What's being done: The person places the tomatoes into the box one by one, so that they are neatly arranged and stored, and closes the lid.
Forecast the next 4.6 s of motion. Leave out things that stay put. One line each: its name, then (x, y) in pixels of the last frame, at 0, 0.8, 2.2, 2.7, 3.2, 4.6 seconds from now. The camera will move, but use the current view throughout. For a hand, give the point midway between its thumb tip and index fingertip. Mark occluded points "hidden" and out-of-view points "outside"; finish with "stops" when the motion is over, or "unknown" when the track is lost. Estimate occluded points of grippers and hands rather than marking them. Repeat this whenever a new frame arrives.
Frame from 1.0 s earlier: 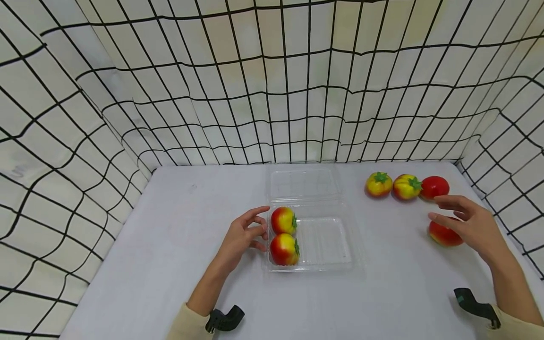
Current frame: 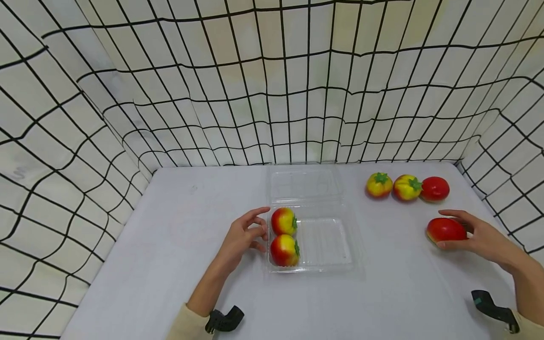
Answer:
red and yellow tomato: (446, 231) (426, 221) (394, 214) (387, 213) (377, 210) (345, 206)
right hand: (427, 226) (411, 218) (381, 210) (371, 206) (361, 206) (334, 203)

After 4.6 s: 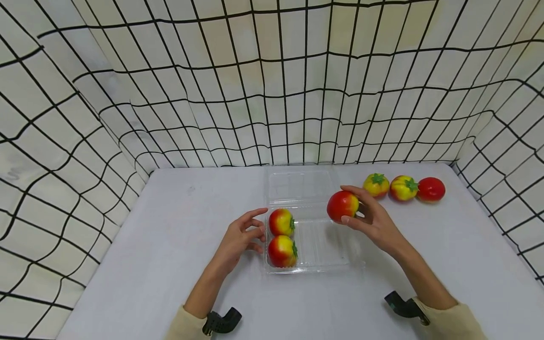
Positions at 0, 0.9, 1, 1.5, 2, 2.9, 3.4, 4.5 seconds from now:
red and yellow tomato: (343, 207) (326, 210) (324, 211) (318, 215) (312, 217) (306, 222) stops
right hand: (331, 204) (315, 209) (314, 209) (307, 212) (302, 216) (296, 220) (296, 219) (303, 213)

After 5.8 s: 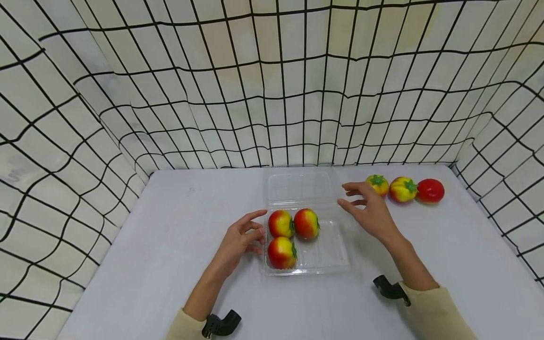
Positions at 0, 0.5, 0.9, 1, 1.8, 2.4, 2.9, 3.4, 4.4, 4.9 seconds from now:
red and yellow tomato: (377, 185) (377, 185) (377, 185) (377, 185) (375, 186) (375, 185) (365, 188) (364, 192) (369, 196) (368, 196)
right hand: (330, 195) (340, 188) (347, 187) (348, 187) (355, 187) (358, 187) (353, 189) (350, 193) stops

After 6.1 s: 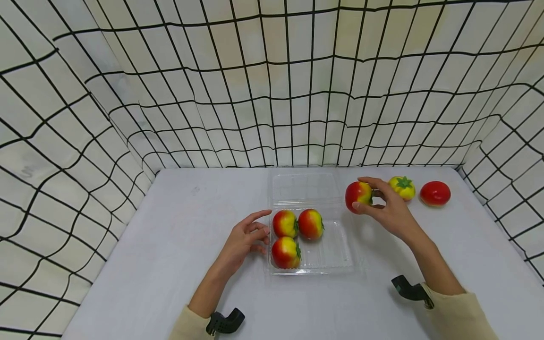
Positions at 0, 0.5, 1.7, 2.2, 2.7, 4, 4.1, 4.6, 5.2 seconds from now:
red and yellow tomato: (359, 196) (354, 199) (341, 214) (335, 221) (329, 227) (316, 247) (316, 247) (312, 249) (312, 250)
right hand: (345, 192) (342, 195) (330, 211) (325, 217) (320, 223) (306, 244) (306, 244) (303, 244) (302, 247)

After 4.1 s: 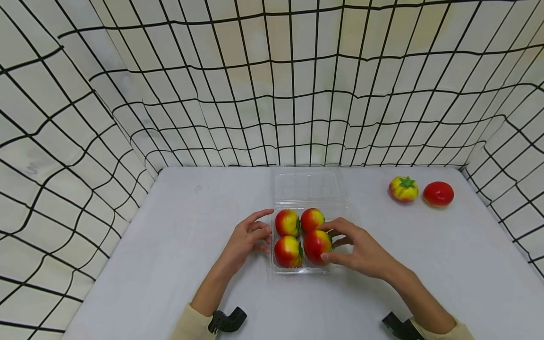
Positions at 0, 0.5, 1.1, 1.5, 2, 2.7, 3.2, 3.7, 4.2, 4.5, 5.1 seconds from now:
right hand: (308, 243) (305, 244) (304, 246) (305, 249) (308, 242) (330, 217) (342, 205) (354, 196) (366, 190) (376, 187) (386, 186)

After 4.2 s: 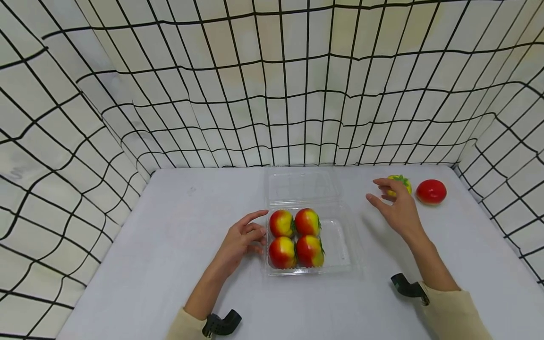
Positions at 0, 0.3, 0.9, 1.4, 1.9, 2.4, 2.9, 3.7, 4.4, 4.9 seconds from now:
red and yellow tomato: (398, 186) (398, 186) (397, 187) (397, 187) (397, 186) (393, 189) (391, 192) (378, 197) (364, 197) (354, 198)
right hand: (360, 189) (369, 186) (380, 185) (383, 185) (382, 187) (381, 191) (378, 192) (362, 193) (350, 193) (343, 195)

